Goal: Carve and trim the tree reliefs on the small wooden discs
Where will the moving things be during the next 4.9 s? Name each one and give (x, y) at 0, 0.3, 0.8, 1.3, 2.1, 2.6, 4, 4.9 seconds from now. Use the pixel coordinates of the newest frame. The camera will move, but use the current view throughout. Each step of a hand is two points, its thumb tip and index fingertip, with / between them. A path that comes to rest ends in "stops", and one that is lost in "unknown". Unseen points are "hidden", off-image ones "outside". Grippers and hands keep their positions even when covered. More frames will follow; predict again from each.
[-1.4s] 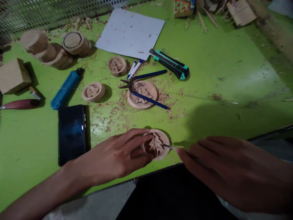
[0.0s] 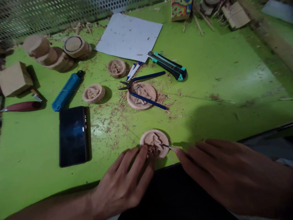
round wooden disc with tree relief: (154, 144) (155, 144) (154, 145) (155, 145) (155, 145) (155, 145) (154, 147) (154, 151)
left hand: (143, 168)/(151, 158) (140, 169)/(153, 156) (144, 171)/(151, 160) (145, 158)/(150, 152) (148, 150)/(149, 137) (148, 151)/(149, 124) (147, 141)/(152, 119) (147, 150)/(159, 142)
right hand: (200, 166)/(183, 161) (199, 168)/(184, 161) (199, 167)/(180, 158) (200, 165)/(183, 160) (203, 161)/(185, 158) (200, 163)/(184, 158) (200, 163)/(182, 159) (197, 164)/(179, 158)

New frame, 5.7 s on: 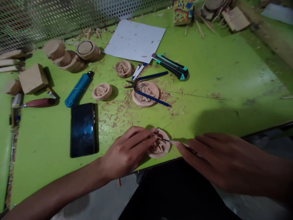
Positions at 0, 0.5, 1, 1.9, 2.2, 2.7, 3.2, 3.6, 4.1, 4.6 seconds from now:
small carving chisel with wooden handle: (176, 143) (176, 143) (177, 142) (176, 142) (176, 141) (177, 140) (176, 139) (175, 142) (175, 139) (175, 137)
left hand: (149, 148)/(158, 140) (150, 158)/(157, 147) (153, 166)/(163, 154) (153, 164)/(164, 153) (150, 163)/(165, 152) (148, 159)/(165, 152) (149, 159)/(166, 152) (147, 159)/(165, 150) stops
right hand: (200, 155)/(183, 150) (197, 156)/(180, 149) (200, 151)/(182, 148) (202, 152)/(183, 150) (199, 150)/(182, 147) (193, 142)/(185, 146) (188, 143)/(183, 144) (190, 161)/(181, 157) unknown

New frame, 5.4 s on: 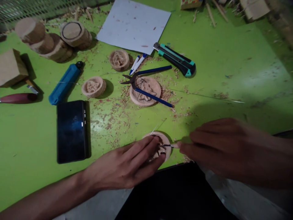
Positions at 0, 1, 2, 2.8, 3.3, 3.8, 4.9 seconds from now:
small carving chisel with wooden handle: (177, 145) (178, 147) (179, 148) (179, 151) (180, 151) (180, 160) (177, 158)
left hand: (145, 161)/(164, 156) (145, 162)/(162, 160) (143, 159)/(163, 160) (143, 160)/(161, 162) (144, 162)/(162, 161) stops
right hand: (193, 148)/(183, 150) (197, 152)/(186, 154) (197, 152)/(185, 152) (201, 155)/(186, 156) (200, 157)/(190, 161) (216, 180)/(198, 176) (205, 178)/(182, 169)

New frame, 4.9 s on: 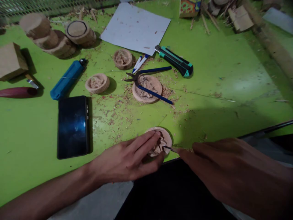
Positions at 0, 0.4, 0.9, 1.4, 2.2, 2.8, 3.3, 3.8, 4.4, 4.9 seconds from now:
small carving chisel with wooden handle: (178, 151) (178, 150) (178, 150) (179, 151) (178, 150) (177, 150) (177, 149) (176, 151) (179, 156) (181, 158)
left hand: (145, 155)/(164, 152) (147, 157)/(162, 154) (144, 155)/(162, 156) (145, 156)/(161, 156) (146, 155)/(161, 155) (146, 156)/(162, 155) (147, 156)/(160, 155) (143, 154)/(153, 158) (146, 154)/(157, 155) (147, 158)/(166, 158)
right hand: (204, 168)/(183, 161) (198, 162)/(182, 157) (201, 160)/(184, 159) (203, 158)/(179, 154) (200, 165)/(182, 159) unknown

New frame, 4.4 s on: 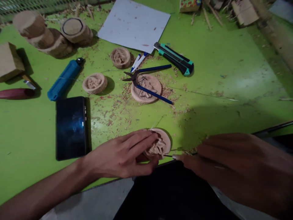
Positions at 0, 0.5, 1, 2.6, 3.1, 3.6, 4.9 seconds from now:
small carving chisel with wooden handle: (179, 158) (180, 159) (181, 161) (180, 161) (179, 161) (178, 161) (179, 148)
left hand: (145, 155)/(156, 157) (146, 159)/(165, 159) (147, 159)/(165, 158) (146, 158)/(160, 157) (146, 157)/(160, 156) (146, 158)/(159, 156) (147, 158)/(164, 157)

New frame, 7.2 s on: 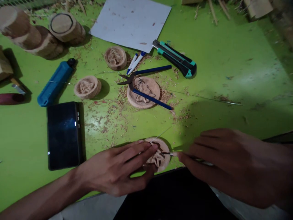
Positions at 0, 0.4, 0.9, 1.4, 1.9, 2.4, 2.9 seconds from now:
round wooden disc with tree relief: (155, 155) (155, 155) (151, 158) stops
small carving chisel with wooden handle: (177, 155) (179, 158) (178, 157) (176, 158) (176, 162) stops
left hand: (143, 170)/(153, 168) (139, 168)/(157, 169) (151, 171)/(142, 146) (150, 175)/(150, 152) (143, 167)/(148, 151) (147, 163)/(154, 151) (147, 167)/(154, 154)
right hand: (195, 166)/(184, 163) (195, 163)/(186, 162) (197, 163)/(181, 160) (194, 163)/(180, 160) (196, 170)/(178, 166) stops

